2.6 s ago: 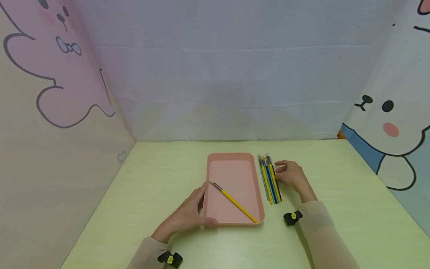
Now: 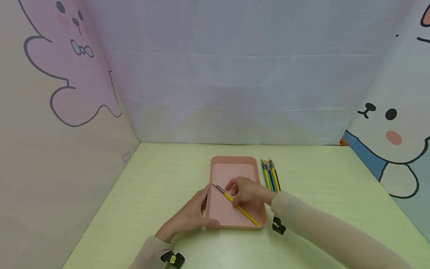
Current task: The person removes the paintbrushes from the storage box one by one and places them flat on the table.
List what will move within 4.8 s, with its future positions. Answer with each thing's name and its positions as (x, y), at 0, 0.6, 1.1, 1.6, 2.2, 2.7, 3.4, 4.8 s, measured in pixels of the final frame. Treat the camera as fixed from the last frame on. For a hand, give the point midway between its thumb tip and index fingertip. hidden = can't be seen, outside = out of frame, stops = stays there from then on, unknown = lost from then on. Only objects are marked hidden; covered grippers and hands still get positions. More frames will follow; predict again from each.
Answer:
thick yellow paintbrush: (236, 205) (238, 203) (239, 199) (243, 188) (261, 180) (278, 180) (283, 183) (282, 185)
right hand: (229, 199) (230, 197) (230, 191) (236, 178) (256, 168) (274, 168) (280, 172) (278, 175)

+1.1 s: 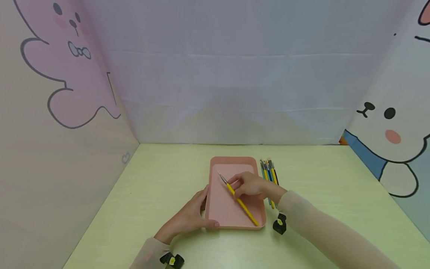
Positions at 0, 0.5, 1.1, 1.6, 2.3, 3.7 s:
thick yellow paintbrush: (239, 200) (242, 188) (260, 180) (278, 180) (283, 183) (282, 185)
right hand: (230, 191) (235, 178) (255, 169) (273, 168) (279, 172) (277, 175)

